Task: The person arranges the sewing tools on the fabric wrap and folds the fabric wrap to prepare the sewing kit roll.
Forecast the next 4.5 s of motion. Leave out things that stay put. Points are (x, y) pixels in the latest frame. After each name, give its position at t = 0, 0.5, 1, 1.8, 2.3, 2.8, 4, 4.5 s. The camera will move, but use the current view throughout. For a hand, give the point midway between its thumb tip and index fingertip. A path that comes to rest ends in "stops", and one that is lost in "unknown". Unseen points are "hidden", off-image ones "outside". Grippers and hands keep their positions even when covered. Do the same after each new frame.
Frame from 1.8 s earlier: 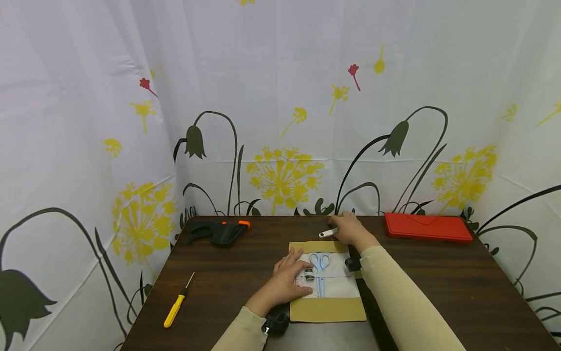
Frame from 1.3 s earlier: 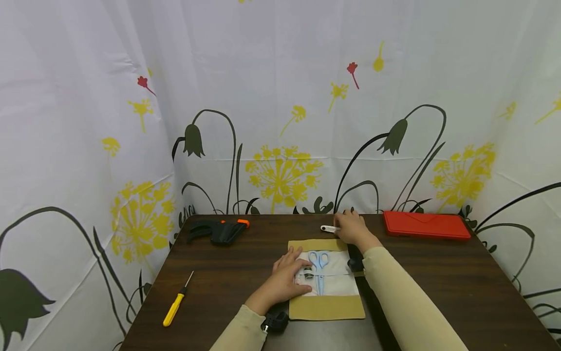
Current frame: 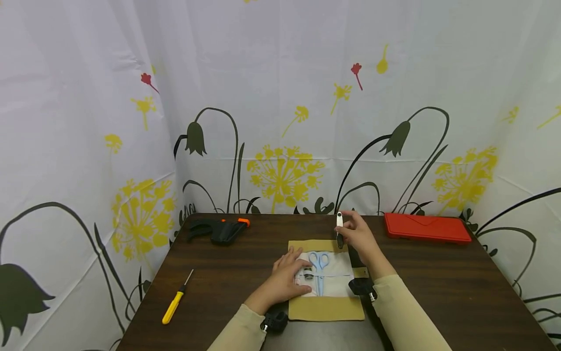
white and black thread snips: (339, 230) (340, 244) (342, 248) (336, 253) (335, 255) (334, 260) (334, 268) (333, 272)
right hand: (327, 219) (329, 231) (331, 235) (324, 241) (324, 243) (322, 248) (324, 251) (324, 254)

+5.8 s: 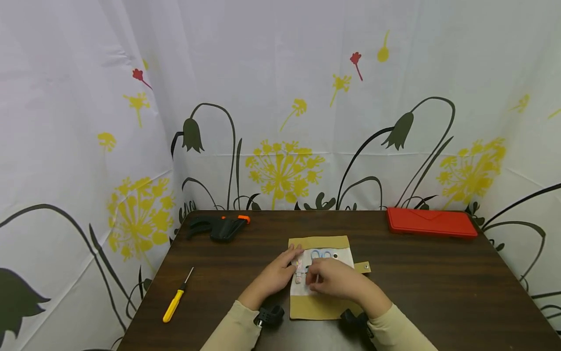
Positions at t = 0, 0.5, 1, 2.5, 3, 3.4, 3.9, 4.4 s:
white and black thread snips: (335, 258) (325, 255) (322, 244) (315, 243) (311, 246) hidden hidden hidden
tan fabric sewing kit wrap: (324, 276) (323, 268) (319, 253) (312, 246) (313, 250) (314, 258) (317, 265) (317, 268)
left hand: (289, 255) (276, 256) (280, 271) (275, 255) (274, 251) (275, 251) (275, 256) (276, 256)
right hand: (299, 283) (306, 298) (332, 278) (332, 258) stops

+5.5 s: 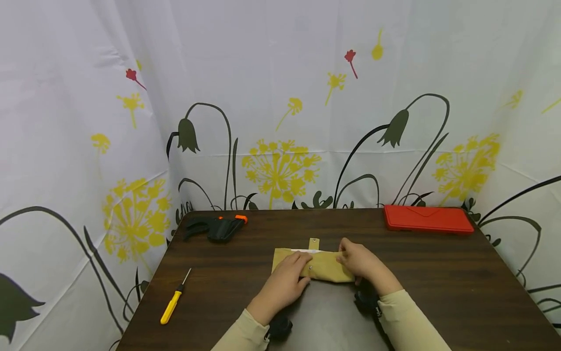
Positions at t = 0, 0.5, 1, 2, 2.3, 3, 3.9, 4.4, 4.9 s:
right hand: (326, 255) (315, 236) (311, 240) (304, 250) (307, 247) (305, 255) (305, 259) (303, 264) (303, 265)

